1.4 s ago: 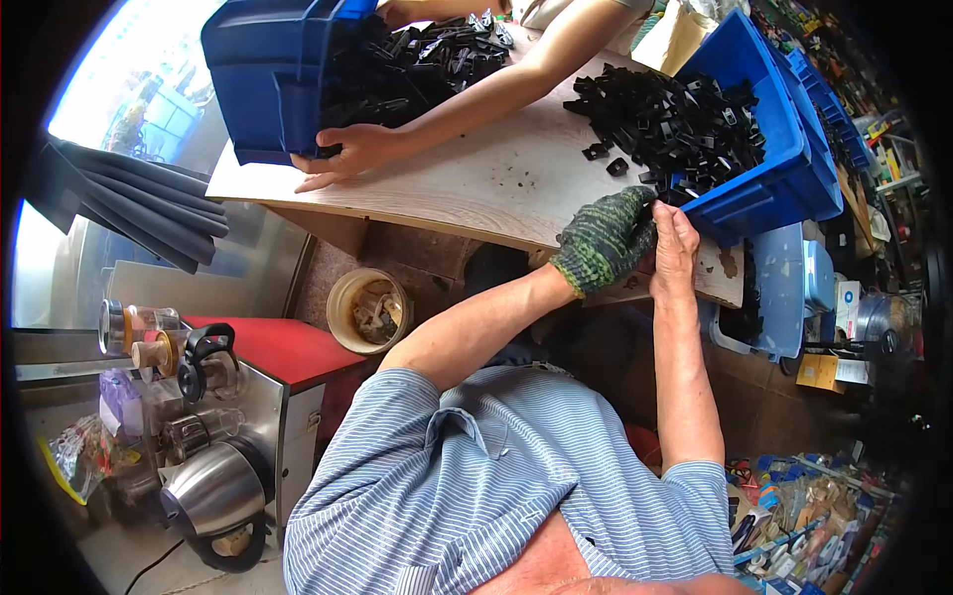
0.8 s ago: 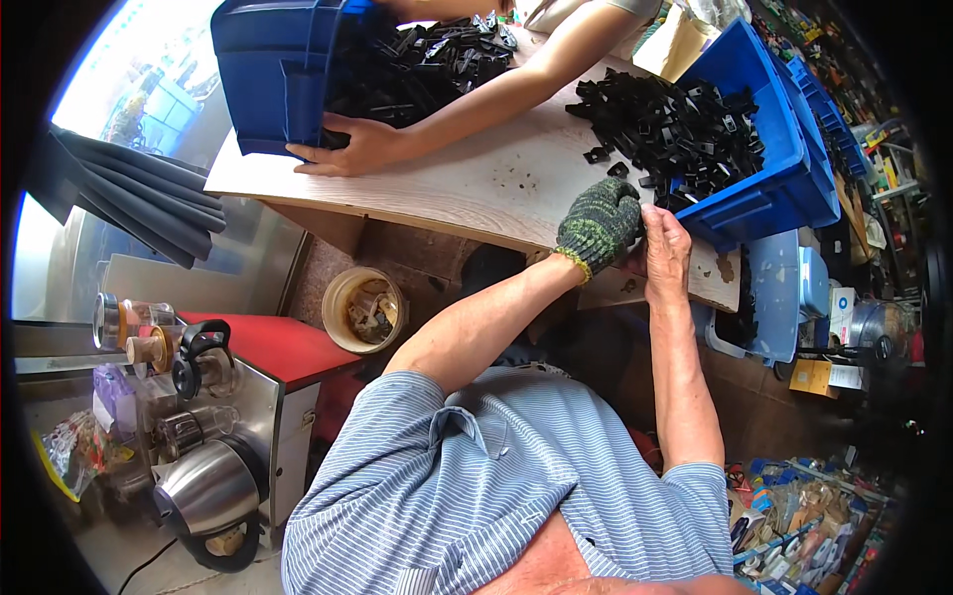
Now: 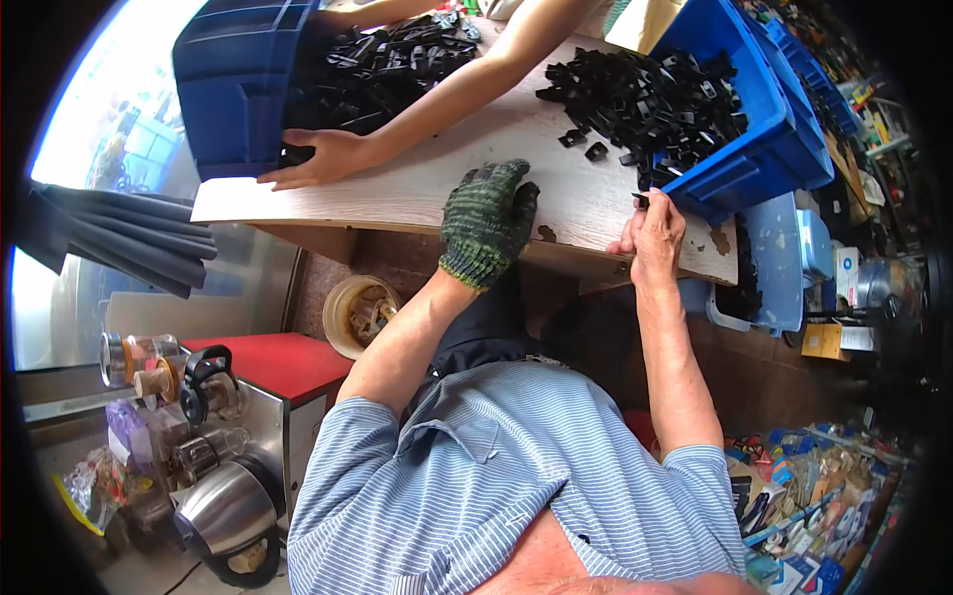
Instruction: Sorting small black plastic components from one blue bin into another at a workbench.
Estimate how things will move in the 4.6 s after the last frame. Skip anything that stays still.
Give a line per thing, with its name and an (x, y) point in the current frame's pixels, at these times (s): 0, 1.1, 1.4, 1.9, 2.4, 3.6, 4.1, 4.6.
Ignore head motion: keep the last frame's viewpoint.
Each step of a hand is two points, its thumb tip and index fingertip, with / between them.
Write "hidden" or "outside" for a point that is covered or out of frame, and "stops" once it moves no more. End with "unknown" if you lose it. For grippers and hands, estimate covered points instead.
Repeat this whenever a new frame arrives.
long black plastic housing: hidden hidden hidden hidden hidden (397, 174) (450, 192) (501, 196)
left hand: (527, 186)/(525, 166) (483, 197)/(476, 175) (330, 204)/(305, 195) (301, 189)/(283, 177) (333, 181)/(323, 172) (387, 183)/(379, 172) (428, 197)/(431, 180) (506, 197)/(501, 173)
right hand: (655, 187)/(636, 204) (659, 191)/(641, 211) (662, 191)/(647, 222) (662, 189)/(650, 226) (660, 195)/(643, 211) stops

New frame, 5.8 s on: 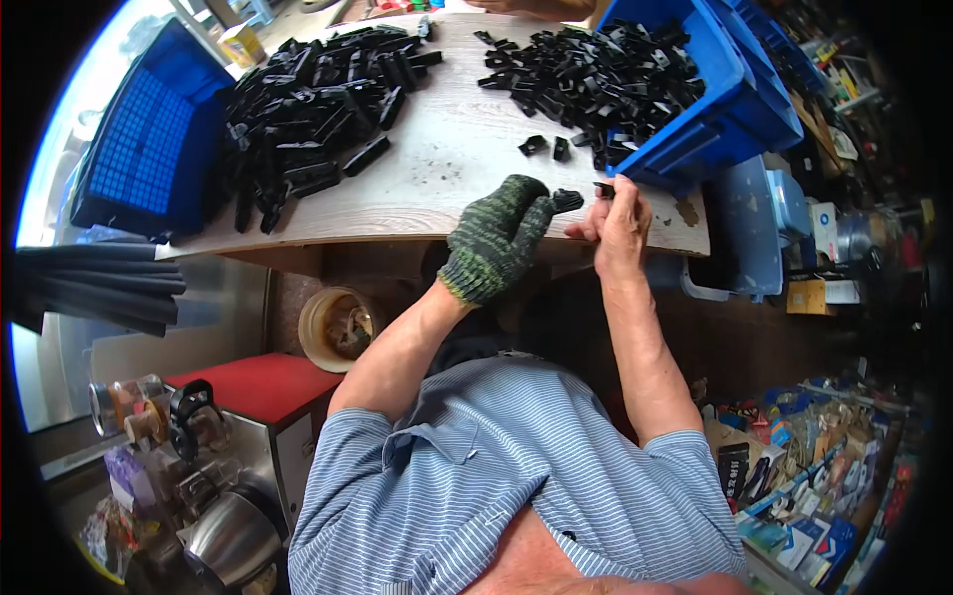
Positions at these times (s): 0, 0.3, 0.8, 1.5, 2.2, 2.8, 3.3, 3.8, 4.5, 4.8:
small black plastic clip: (605, 189) (604, 198) (677, 210) (744, 227) hidden hidden hidden hidden hidden hidden
long black plastic housing: (563, 202) (592, 211) (668, 214) (733, 220) hidden hidden hidden hidden hidden hidden
small black plastic clip: (533, 146) (533, 146) (533, 146) (557, 166) (580, 187) (586, 202) (585, 198) (585, 197) (594, 207) (661, 209)
long black plastic housing: (366, 155) (366, 155) (366, 155) (366, 155) (366, 155) (398, 161) (424, 168) (464, 186) (583, 217) (646, 211)
left hand: (542, 206)/(541, 197) (572, 212)/(575, 202) (608, 203)/(597, 176) (545, 153)/(545, 145) (571, 171)/(557, 139) (425, 152)/(405, 126) (406, 153)/(399, 141) (459, 193)/(450, 192) (572, 212)/(573, 201) (589, 221)/(593, 202)
right hand: (625, 175)/(602, 197) (626, 181)/(601, 193) (619, 189)/(615, 206) (770, 216)/(752, 215) (584, 193)/(579, 195) (601, 183)/(590, 213) (603, 181)/(591, 213) (601, 182)/(591, 207) (607, 197)/(600, 216) (607, 206)/(605, 228)

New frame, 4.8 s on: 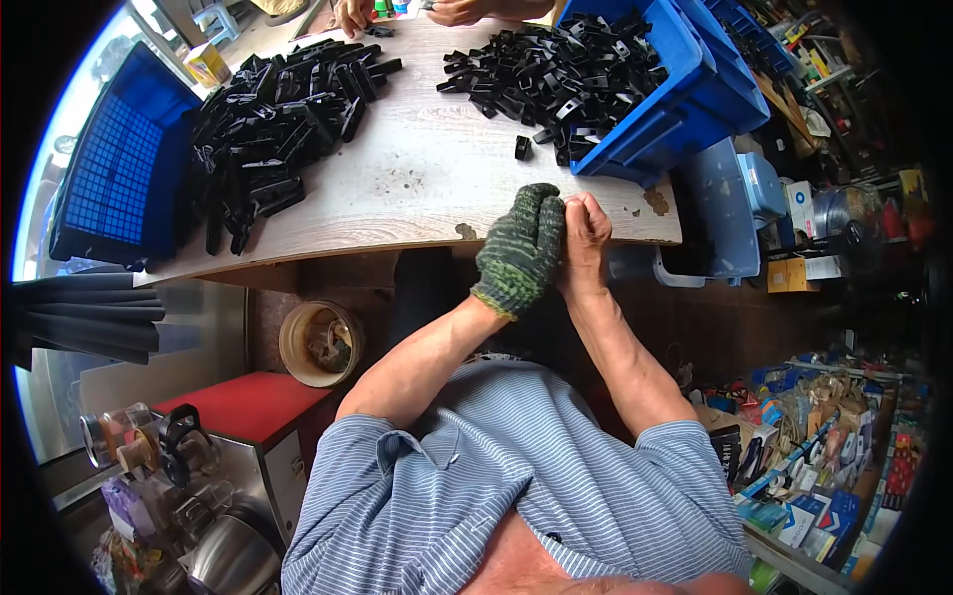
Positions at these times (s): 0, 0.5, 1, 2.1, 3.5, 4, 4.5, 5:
small black plastic clip: (624, 198) (701, 198) hidden hidden hidden hidden hidden hidden
long black plastic housing: (609, 202) (685, 192) hidden hidden hidden hidden hidden hidden
small black plastic clip: (523, 149) (549, 162) (576, 176) (566, 203) hidden (582, 207) hidden hidden
left hand: (551, 217)/(553, 197) (528, 145)/(529, 140) (593, 199)/(580, 158) (350, 196)/(347, 172) (543, 207)/(539, 187) (525, 162)/(524, 147) (493, 134)/(486, 127) (564, 186)/(561, 177)
right hand: (568, 200)/(568, 223) (719, 191)/(702, 196) (597, 178)/(584, 177) (581, 184)/(575, 225) (569, 195)/(557, 215) (602, 191)/(589, 207) (724, 199)/(710, 201) (570, 180)/(562, 173)

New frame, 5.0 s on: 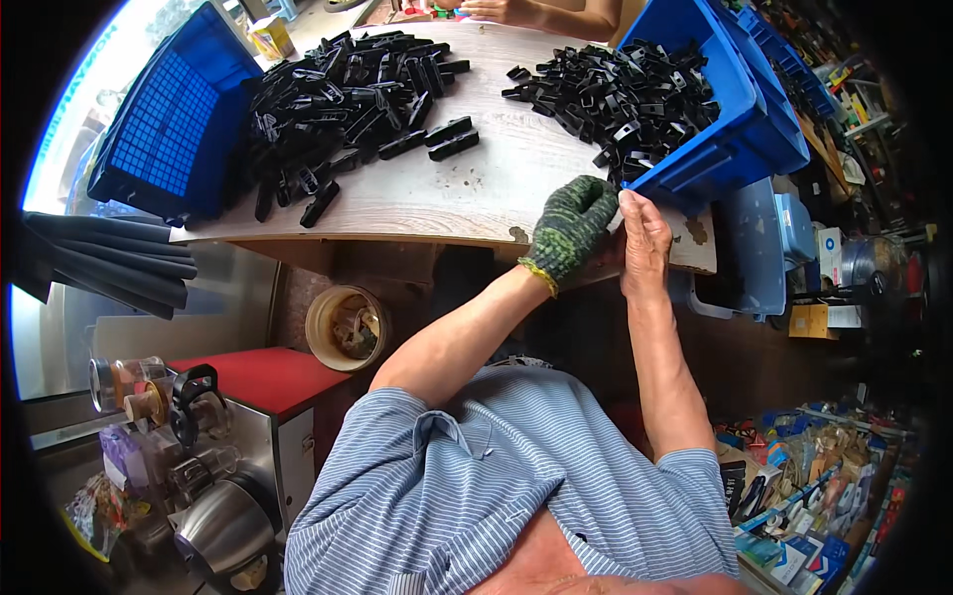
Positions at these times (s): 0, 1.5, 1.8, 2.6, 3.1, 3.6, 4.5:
small black plastic clip: (616, 193) (620, 212) (611, 216) (608, 231) (610, 223) (612, 228) (615, 229)
long black plastic housing: (454, 146) (521, 188) (599, 228) (601, 236) (593, 226) (601, 231) (606, 231)
left hand: (617, 205)/(614, 196) (506, 192)/(509, 188) (590, 226)/(592, 218) (598, 234)/(597, 218) (577, 235)/(580, 199) (581, 241)/(593, 201) (595, 228)/(596, 198)
right hand: (622, 199)/(615, 192) (637, 202)/(620, 235) (627, 210)/(614, 221) (624, 218)/(618, 239) (626, 215)/(612, 230) (629, 218)/(617, 233) (630, 219)/(619, 238)

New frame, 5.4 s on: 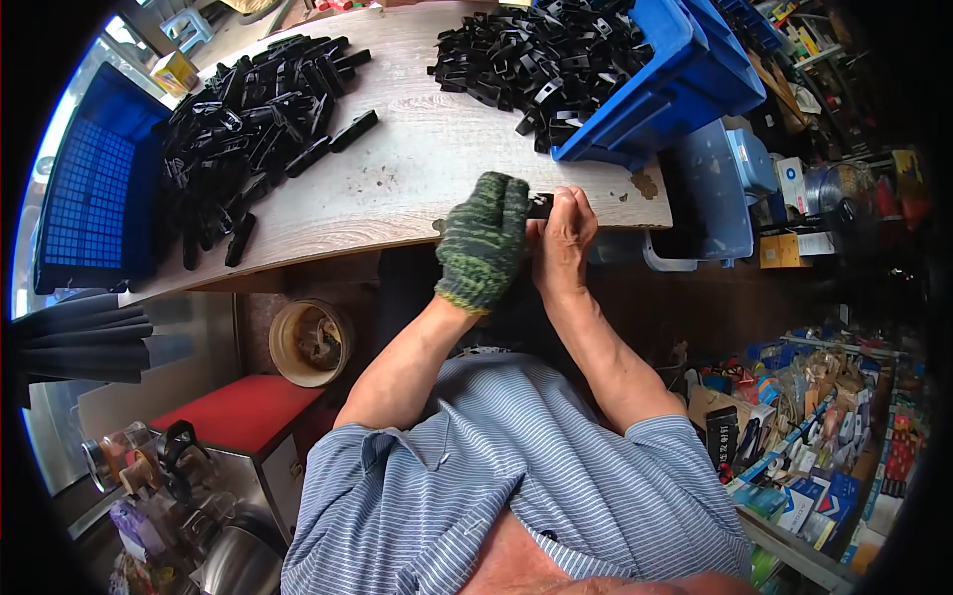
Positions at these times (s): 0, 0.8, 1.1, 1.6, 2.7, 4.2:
small black plastic clip: (545, 202) (626, 189) hidden hidden hidden hidden
long black plastic housing: (536, 208) (610, 187) hidden hidden hidden hidden
long black plastic housing: (354, 131) (354, 131) (354, 131) (354, 131) (368, 121) (470, 204)
left hand: (523, 220)/(519, 188) (537, 130)/(534, 105) (523, 136)/(522, 111) (499, 136)/(493, 131) (367, 121)/(354, 120) (461, 204)/(455, 189)
right hand: (555, 191)/(548, 209) (631, 179)/(615, 199) (725, 192)/(706, 197) (592, 162)/(585, 166) (558, 152)/(542, 175) (557, 159)/(548, 183)

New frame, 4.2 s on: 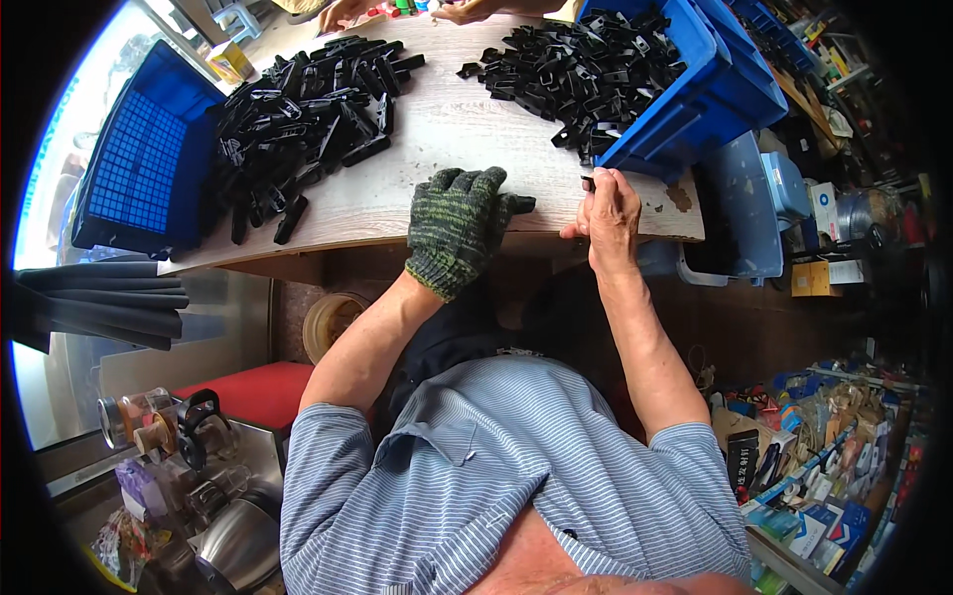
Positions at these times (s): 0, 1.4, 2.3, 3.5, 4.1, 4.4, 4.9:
small black plastic clip: (588, 183) (585, 185) (585, 184) (592, 184) (665, 186) (695, 188) (736, 193)
long black plastic housing: (515, 204) (501, 160) (521, 159) (577, 200) (649, 190) (677, 187) (714, 184)
left hand: (507, 204)/(502, 189) (504, 172)/(496, 158) (521, 173)/(513, 165) (559, 201)/(556, 189) (590, 195)/(585, 166) (593, 204)/(590, 174) (563, 138)/(572, 132)
right hand: (598, 167)/(589, 190) (594, 168)/(587, 190) (594, 168)/(585, 189) (607, 169)/(590, 185) (604, 180)/(605, 203) (604, 182)/(606, 205) (753, 192)/(732, 202)

